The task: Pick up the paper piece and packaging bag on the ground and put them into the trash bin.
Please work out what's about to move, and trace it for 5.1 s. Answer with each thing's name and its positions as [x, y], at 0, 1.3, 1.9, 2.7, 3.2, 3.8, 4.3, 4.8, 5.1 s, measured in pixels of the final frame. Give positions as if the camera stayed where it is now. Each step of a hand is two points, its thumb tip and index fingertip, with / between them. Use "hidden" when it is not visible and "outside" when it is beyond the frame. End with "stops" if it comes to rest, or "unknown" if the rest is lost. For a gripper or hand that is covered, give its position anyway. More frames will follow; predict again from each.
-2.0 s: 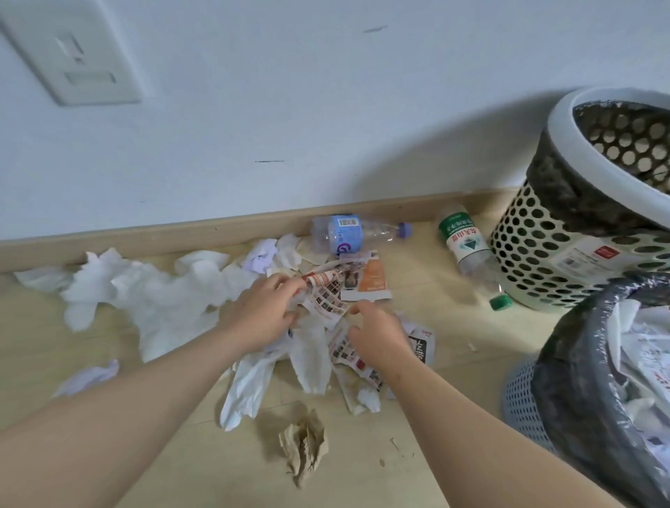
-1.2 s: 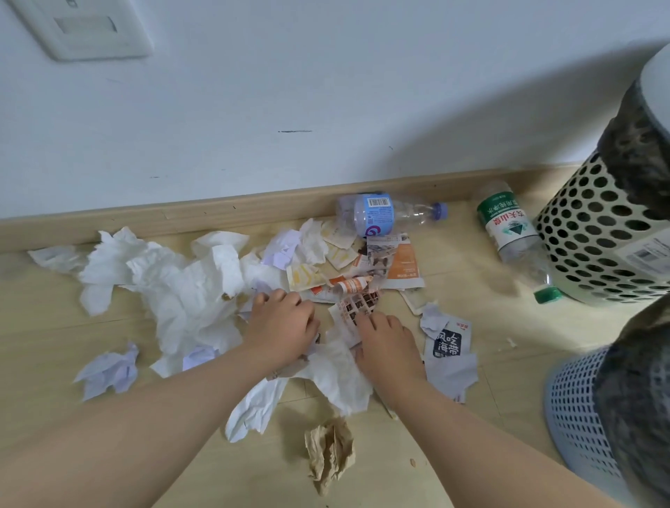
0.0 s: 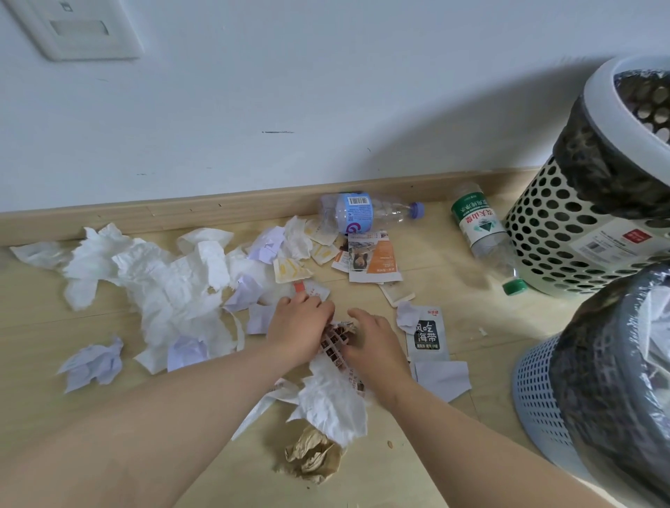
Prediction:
torn flyer piece with orange stripe: [335, 335] [327, 310] [339, 270] [317, 276] [314, 263] [354, 248] [560, 203] outside outside
white flyer piece with small pictures: [348, 367] [365, 363] [354, 297] [331, 296] [332, 287] [364, 284] [545, 261] outside hidden
orange flyer piece: [374, 259] [374, 259] [374, 259] [371, 261] [370, 263] [395, 277] [646, 247] outside outside
left hand: [320, 315]/[327, 308] [326, 307]/[326, 297] [340, 282]/[340, 284] [320, 281]/[294, 259] [321, 275]/[323, 270] [361, 260]/[354, 258] [606, 217]/[599, 174] outside outside
right hand: [343, 340]/[346, 307] [380, 357]/[371, 326] [361, 290]/[354, 287] [379, 273]/[397, 265] [396, 276]/[386, 271] [375, 269]/[384, 266] [609, 240]/[626, 247] outside outside

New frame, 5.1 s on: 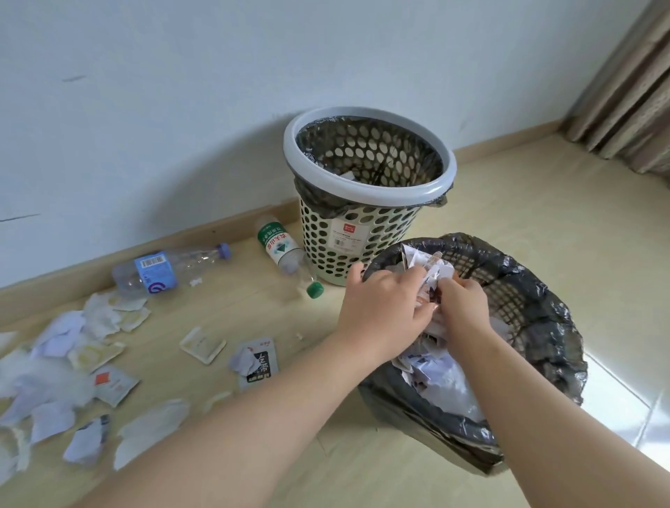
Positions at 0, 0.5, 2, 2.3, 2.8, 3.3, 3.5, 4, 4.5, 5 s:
torn flyer piece with orange stripe: [424, 267] [355, 277] [336, 289] stops
orange flyer piece: [419, 241] [384, 268] [397, 281] stops
small yellow-print wrapper: [96, 354] [96, 354] [96, 354] [96, 354] [96, 354] [108, 378] [98, 393] [82, 376] [94, 367] [95, 385]
small clear wrapper: [202, 345] [202, 345] [202, 345] [202, 345] [181, 342] [181, 374] [178, 379] [142, 348] [114, 383] [104, 395]
left hand: [431, 292]/[420, 268] [335, 267]/[338, 259] [189, 254]/[204, 242] [102, 327]/[121, 310] [52, 385]/[71, 352] [95, 382]/[112, 355] [93, 392]/[94, 381] [89, 371]/[86, 368] [107, 360]/[111, 354] [112, 373]/[109, 368]
right hand: [440, 285]/[442, 279] [370, 272]/[375, 265] [229, 227]/[229, 213] [139, 327]/[138, 330] [172, 364]/[178, 336] [195, 370]/[187, 358] [190, 371]/[186, 375] [148, 358]/[146, 360] [142, 357]/[116, 350] [218, 402]/[210, 387]

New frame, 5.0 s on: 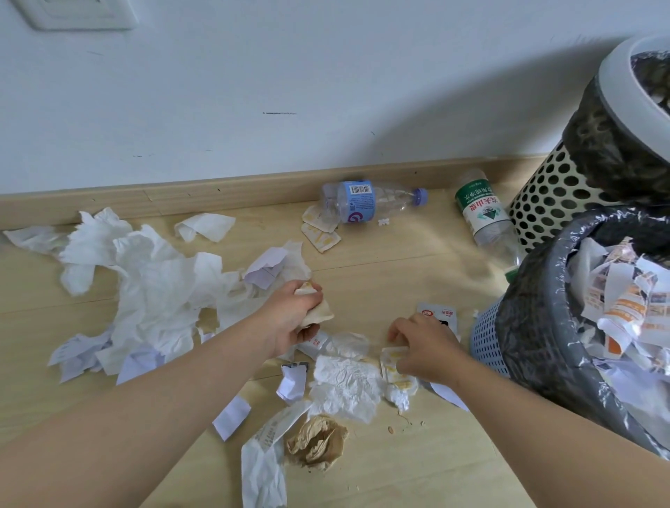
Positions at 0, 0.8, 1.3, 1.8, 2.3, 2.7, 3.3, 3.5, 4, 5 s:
small clear wrapper: [317, 311] [316, 313] [319, 327] hidden hidden hidden hidden hidden hidden hidden
clear wrapper with yellow streaks: [396, 366] [361, 284] [327, 303] [298, 282] [289, 280] [298, 287] [300, 292] [335, 296] [358, 307] [356, 288]
small yellow-print wrapper: [321, 237] [321, 237] [321, 237] [321, 237] [310, 247] [343, 312] [374, 351] [377, 355] [385, 355] [385, 355]
small pale wrapper: [319, 218] [319, 218] [319, 218] [319, 218] [312, 223] [356, 292] [374, 325] [378, 328] [379, 328] [371, 276]
left hand: [322, 293]/[324, 288] [307, 288]/[315, 288] [332, 295]/[327, 286] [293, 269]/[286, 260] [285, 269]/[278, 264] [295, 274]/[290, 265] [308, 300]/[308, 285] [334, 291]/[335, 279] [363, 303]/[361, 289] [354, 264]/[365, 271]
right hand: [399, 356]/[388, 336] [363, 275]/[368, 274] [337, 292]/[335, 292] [343, 270]/[333, 265] [319, 256]/[315, 232] [353, 321]/[345, 296] [392, 346]/[379, 331] [397, 351]/[386, 337] [395, 338]/[397, 326] [385, 283]/[388, 284]

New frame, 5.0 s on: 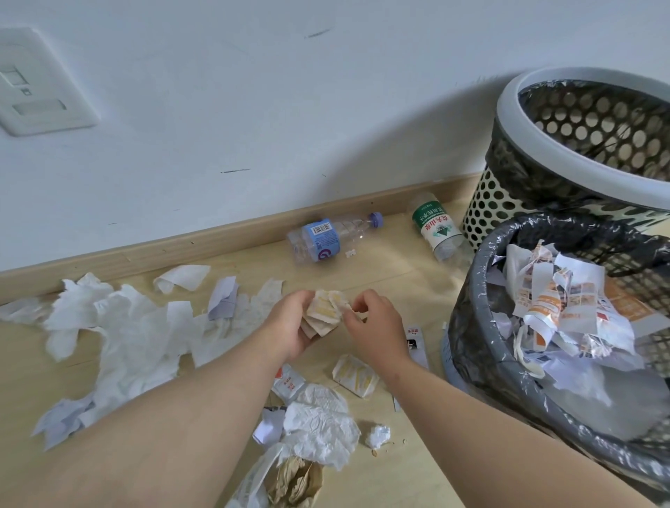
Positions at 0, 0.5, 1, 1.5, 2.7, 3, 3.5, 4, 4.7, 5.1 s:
clear wrapper with yellow streaks: [319, 316] [305, 342] [308, 343] [337, 275] [660, 343] [624, 346] [625, 329] stops
small yellow-print wrapper: [355, 375] [351, 374] [357, 352] [357, 272] [621, 306] hidden hidden hidden hidden hidden
small sachet with red square: [287, 382] [287, 382] [287, 382] [287, 382] [287, 382] [287, 382] [287, 382] [290, 380] [304, 359] [312, 348]
white and black snack bag: [415, 346] [415, 346] [415, 346] [415, 346] [415, 346] [415, 346] [415, 346] [415, 346] [415, 346] [384, 349]
left hand: [318, 295]/[328, 299] [301, 332]/[297, 315] [306, 336]/[306, 318] [341, 256]/[338, 249] [572, 258]/[583, 257] [572, 266]/[583, 266] [371, 216]/[388, 215] [262, 363]/[274, 355] [251, 416]/[277, 393] [299, 344]/[292, 354]
right hand: [347, 308]/[350, 309] [360, 348]/[357, 326] [366, 349]/[365, 358] [355, 269]/[357, 269] [618, 292]/[625, 287] [599, 307]/[595, 293] [407, 243]/[399, 232] [312, 401]/[305, 369] [338, 369]/[341, 353] [379, 364]/[384, 330]

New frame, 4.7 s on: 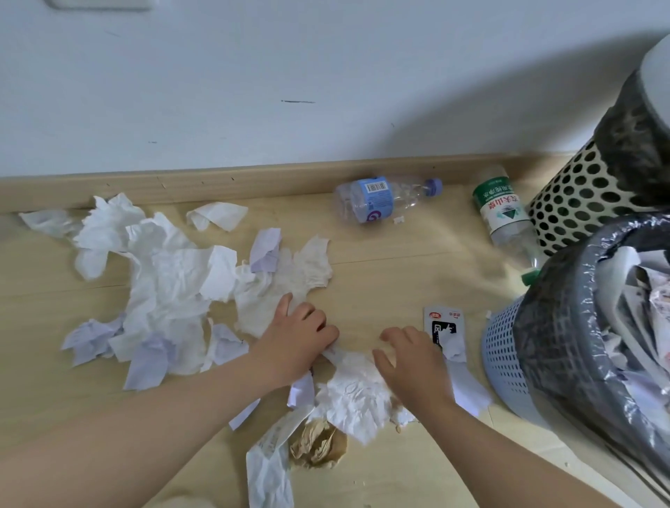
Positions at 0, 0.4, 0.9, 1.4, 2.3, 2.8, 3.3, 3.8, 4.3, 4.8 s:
small sachet with red square: [338, 324] [348, 313] [338, 294] [338, 311] [435, 202] outside [638, 394] stops
white and black snack bag: [444, 332] [423, 328] [422, 315] [362, 321] [442, 236] outside [666, 386] [662, 379] stops
flat lavender paper piece: [469, 390] [469, 390] [469, 390] [469, 390] [469, 390] [469, 390] [469, 390] [469, 390] [469, 390] [428, 467]
crumpled brown paper: [317, 442] [317, 442] [317, 442] [317, 442] [317, 442] [317, 442] [317, 442] [317, 442] [317, 442] [333, 447]
left hand: [279, 370]/[306, 352] [338, 308]/[331, 317] [345, 287]/[346, 290] [345, 304]/[354, 301] [456, 224]/[471, 195] outside outside [602, 244]/[603, 243] [351, 343]/[357, 330] [308, 491]/[339, 436]
right hand: [375, 341]/[378, 325] [416, 343]/[426, 308] [423, 384]/[417, 350] [377, 301]/[371, 287] [443, 204]/[457, 196] outside [636, 364]/[640, 352] [649, 250]/[659, 241] [389, 394]/[374, 370] outside/[404, 462]

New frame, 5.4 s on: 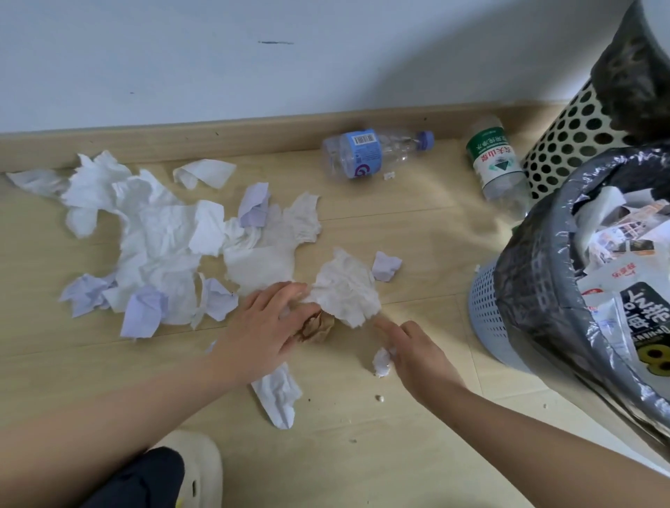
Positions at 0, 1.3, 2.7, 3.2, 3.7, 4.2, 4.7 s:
flat lavender paper piece: hidden [350, 355] hidden [393, 316] [369, 333] [372, 343] [395, 305]
small lavender paper scrap: [386, 266] [386, 266] [382, 289] [396, 258] [358, 270] [352, 281] [382, 232]
long white paper strip: [277, 395] [290, 270] hidden [365, 285] [368, 280] [370, 273] [374, 265]
crumpled brown paper: [316, 326] [302, 330] stops
folded lavender paper scrap: [219, 299] [219, 299] [233, 326] [234, 308] [239, 312] hidden hidden
left hand: [291, 341]/[313, 308] [290, 266]/[297, 253] [237, 334]/[249, 314] [251, 291]/[251, 274] [241, 312]/[240, 296] [247, 321]/[232, 328] [326, 218]/[332, 217]
right hand: [398, 351]/[365, 316] [313, 271]/[308, 293] [376, 288]/[378, 289] [381, 248]/[393, 272] [336, 267]/[350, 275] [331, 281]/[345, 287] [357, 231]/[358, 231]

